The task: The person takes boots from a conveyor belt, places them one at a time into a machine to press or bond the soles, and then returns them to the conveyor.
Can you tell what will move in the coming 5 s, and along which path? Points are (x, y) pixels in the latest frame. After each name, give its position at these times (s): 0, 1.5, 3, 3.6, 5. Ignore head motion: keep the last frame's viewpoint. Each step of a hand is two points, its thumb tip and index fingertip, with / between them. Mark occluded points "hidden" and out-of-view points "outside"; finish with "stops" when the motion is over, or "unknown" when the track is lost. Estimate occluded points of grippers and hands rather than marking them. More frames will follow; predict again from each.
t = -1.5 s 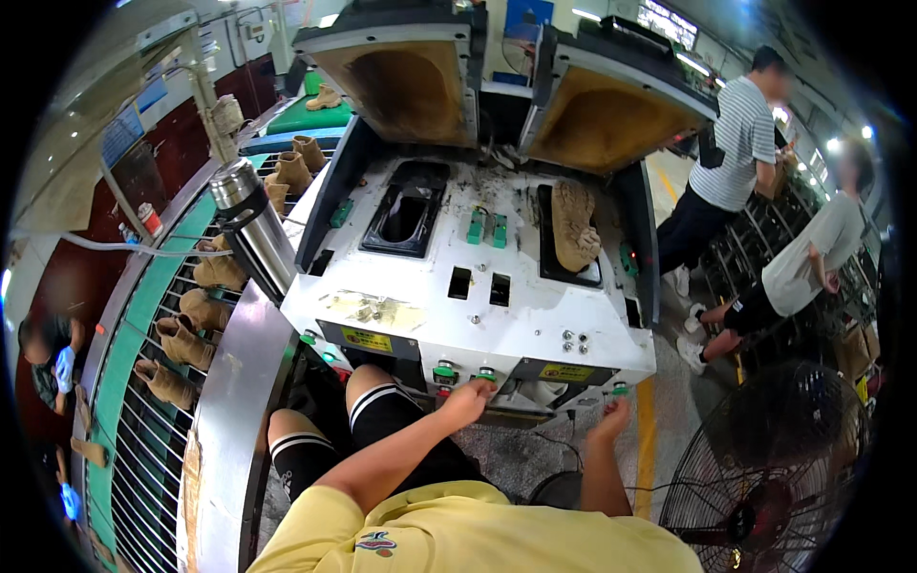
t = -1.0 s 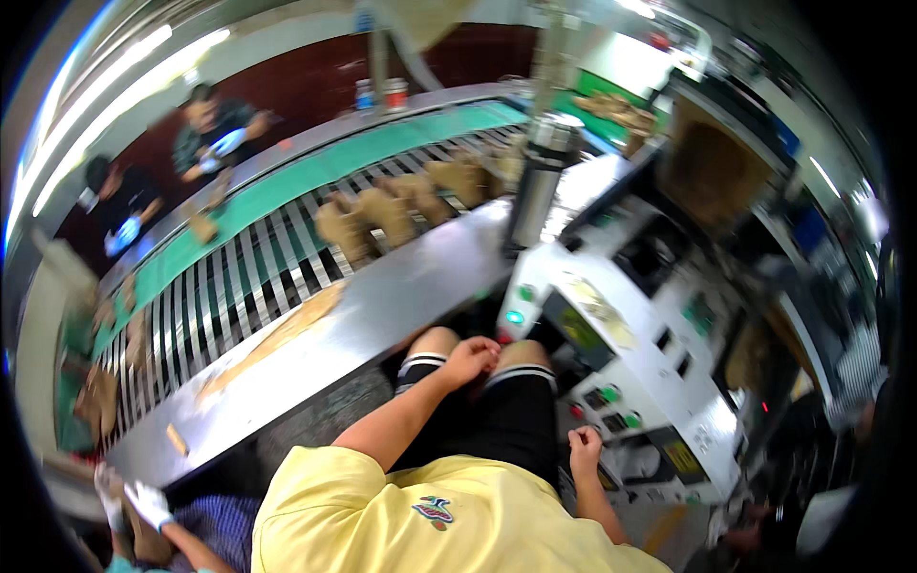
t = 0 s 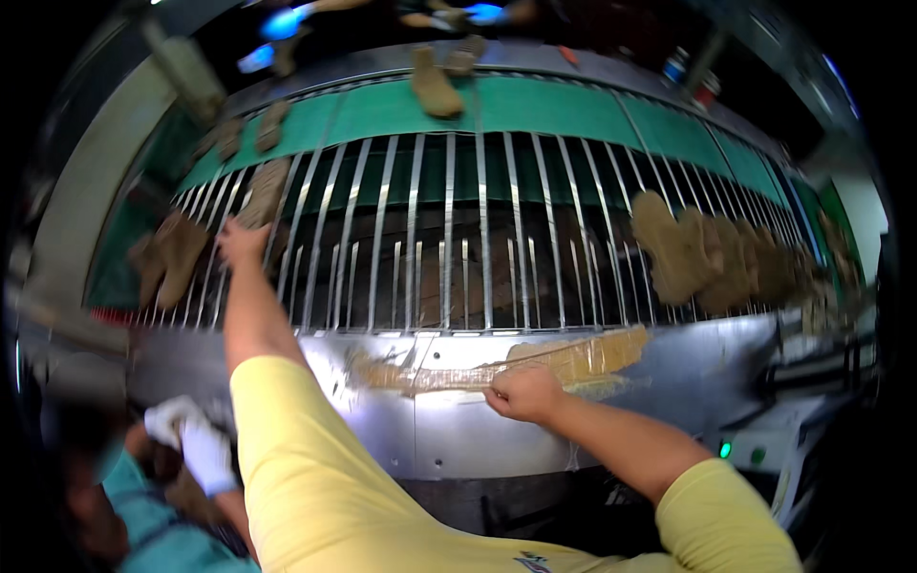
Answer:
tan suede boot: (262, 196) (752, 529) (788, 548) (813, 474) (829, 477)
left hand: (276, 221)/(236, 210) (677, 507)/(696, 521) (744, 489)/(744, 484) (659, 371)/(652, 381) (664, 373)/(654, 376)
right hand: (494, 391)/(511, 393) (777, 495)/(765, 460) (784, 544)/(798, 531) (830, 456)/(834, 471) (813, 464)/(821, 465)

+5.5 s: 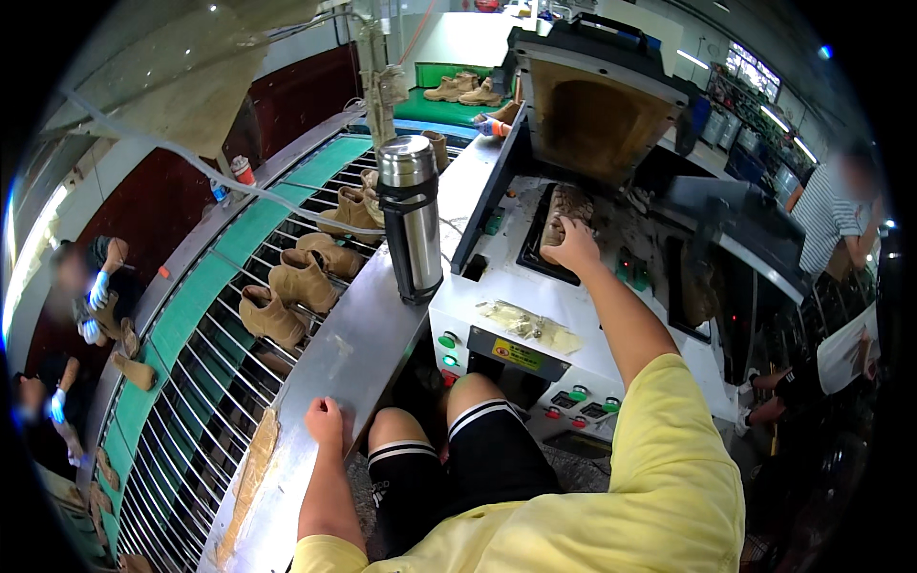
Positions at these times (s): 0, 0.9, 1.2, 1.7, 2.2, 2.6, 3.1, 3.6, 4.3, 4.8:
tan suede boot: (698, 294) (691, 281) (712, 282) (675, 327) (308, 423) (218, 394) (236, 377) (251, 357) stops
left hand: (326, 400)/(327, 405) (418, 351)/(430, 347) (401, 405)/(413, 398) (540, 476)/(539, 427) (313, 462)/(318, 420) (232, 400)/(216, 396) (268, 399)/(240, 397) (297, 420)/(280, 413) (285, 408)/(272, 403) (286, 413)/(274, 406)
right hand: (546, 250)/(563, 218) (678, 268)/(706, 255) (706, 255)/(736, 239) (711, 331)/(704, 304) (399, 419)/(384, 374) (475, 412)/(476, 407) (446, 417)/(445, 409) unknown

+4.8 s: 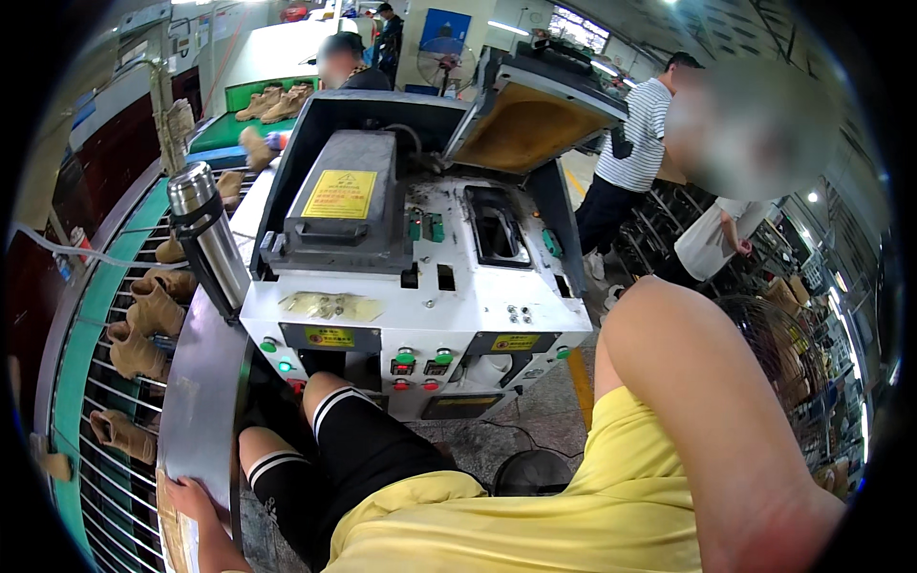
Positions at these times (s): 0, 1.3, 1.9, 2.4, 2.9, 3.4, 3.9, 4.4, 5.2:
tan suede boot: (350, 208) (350, 208) (350, 208) (350, 208) (350, 208) (344, 208) (354, 207) (362, 203) (135, 505)
left hand: (177, 479)/(165, 477) (182, 485)/(180, 488) (183, 489)/(180, 491) (183, 490)/(180, 492) (184, 490)/(182, 492) (184, 492)/(182, 493) (186, 493)/(184, 495) (234, 440)/(236, 438) (142, 524)/(144, 510)
right hand: (549, 221)/(556, 192) (444, 293)/(450, 292) (435, 305)/(439, 301) (437, 303)/(440, 301) (438, 302)/(442, 299) (341, 200)/(375, 175) (347, 190)/(365, 179) (413, 175)/(404, 177) (279, 430)/(295, 457)

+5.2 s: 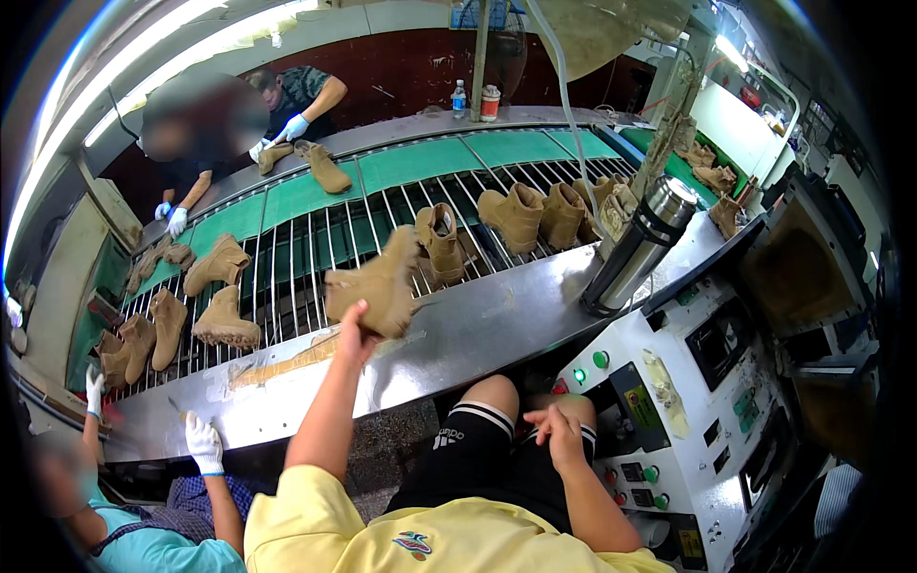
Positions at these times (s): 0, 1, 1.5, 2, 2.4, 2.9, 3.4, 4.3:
tan suede boot: (375, 288) (394, 255) stops
tan suede boot: (225, 321) (228, 315) (242, 308) (419, 392) (546, 479) (638, 499) (759, 497) (775, 455)
left hand: (364, 302)/(374, 296) (237, 325)/(218, 342) (229, 334)/(237, 332) (365, 409)/(425, 395) (431, 423)/(472, 422) (583, 391)/(600, 410) (514, 378)/(528, 389) (536, 402)/(538, 403)
right hand: (552, 409)/(533, 432) (595, 433)/(591, 447) (578, 420)/(581, 433) (491, 336)/(449, 326) (615, 416)/(590, 402) (625, 479)/(600, 467) (762, 522)/(776, 500) (773, 449)/(783, 451)

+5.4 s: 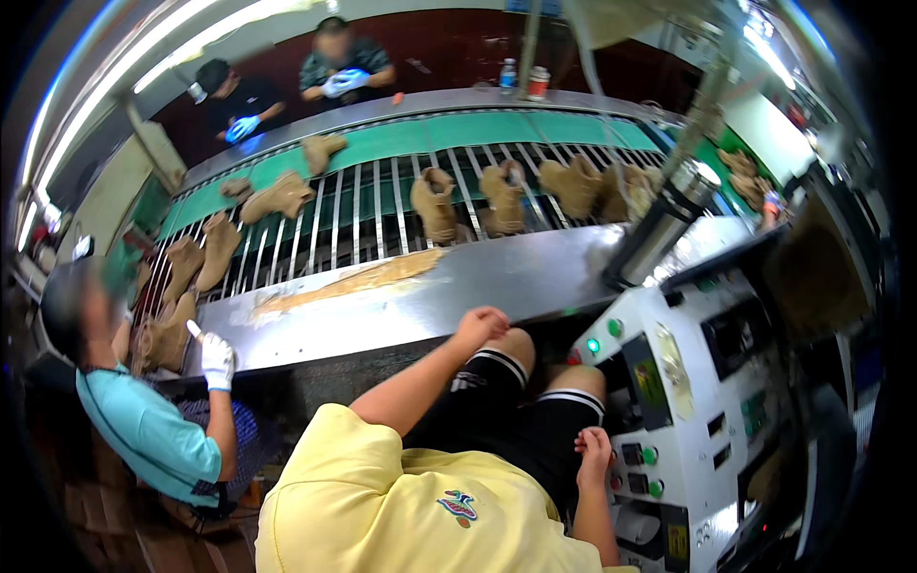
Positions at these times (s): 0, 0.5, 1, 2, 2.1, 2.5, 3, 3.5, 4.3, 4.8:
tan suede boot: (278, 198) (278, 198) (281, 198) (424, 345) (450, 394) (553, 377) (626, 394) (682, 395) (743, 352) (745, 331)
left hand: (498, 318)/(504, 323) (311, 239)/(307, 243) (291, 225)/(289, 230) (404, 299)/(395, 308) (446, 327)/(434, 330) (494, 364)/(476, 362) (555, 400)/(569, 378) (605, 364)/(609, 355) (458, 312)/(453, 318) (458, 304)/(454, 312)
right hand: (587, 433)/(584, 434) (422, 317)/(427, 316) (406, 320)/(416, 324) (467, 352)/(420, 365) (497, 362)/(440, 368) (577, 377)/(543, 354) (624, 424)/(646, 373) (691, 411)/(730, 396) (748, 319)/(756, 338) (720, 336)/(745, 319)

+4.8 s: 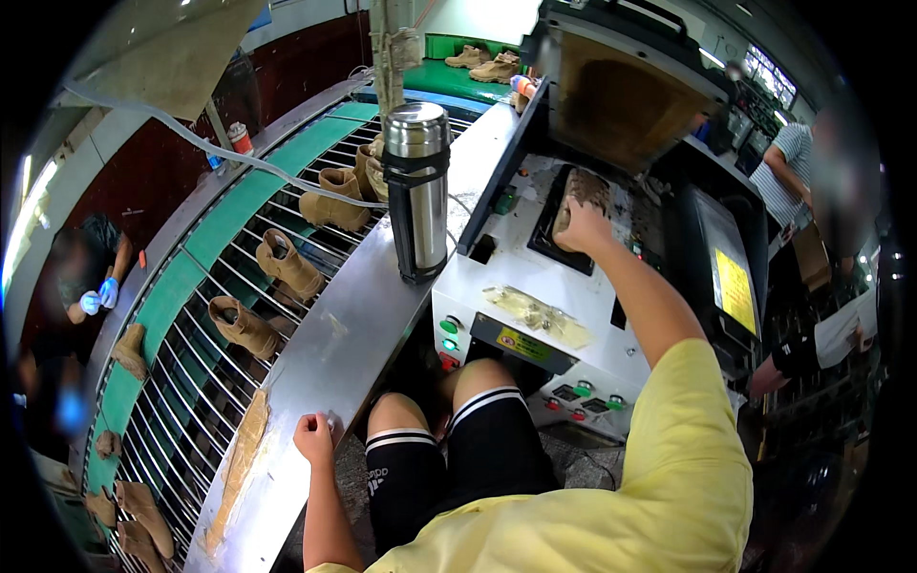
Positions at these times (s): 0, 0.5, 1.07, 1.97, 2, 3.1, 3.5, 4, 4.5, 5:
tan suede boot: hidden hidden (711, 317) (718, 278) (720, 277) (266, 451) (198, 406) (206, 385) stops
left hand: (318, 413)/(322, 421) (318, 402)/(323, 403) (423, 317)/(450, 317) (319, 409)/(321, 414) (318, 410)/(320, 414) (267, 496)/(261, 454) (209, 407)/(199, 405) (222, 388)/(200, 392) (281, 461)/(280, 460) (282, 458)/(282, 457)
right hand: (559, 235)/(572, 198) (567, 269)/(574, 241) (678, 396)/(684, 391) (712, 290)/(739, 277) (712, 296)/(742, 283) (386, 475)/(369, 440) (429, 440)/(427, 425) (390, 442)/(389, 435) (480, 438)/(482, 438) (473, 432)/(475, 432)

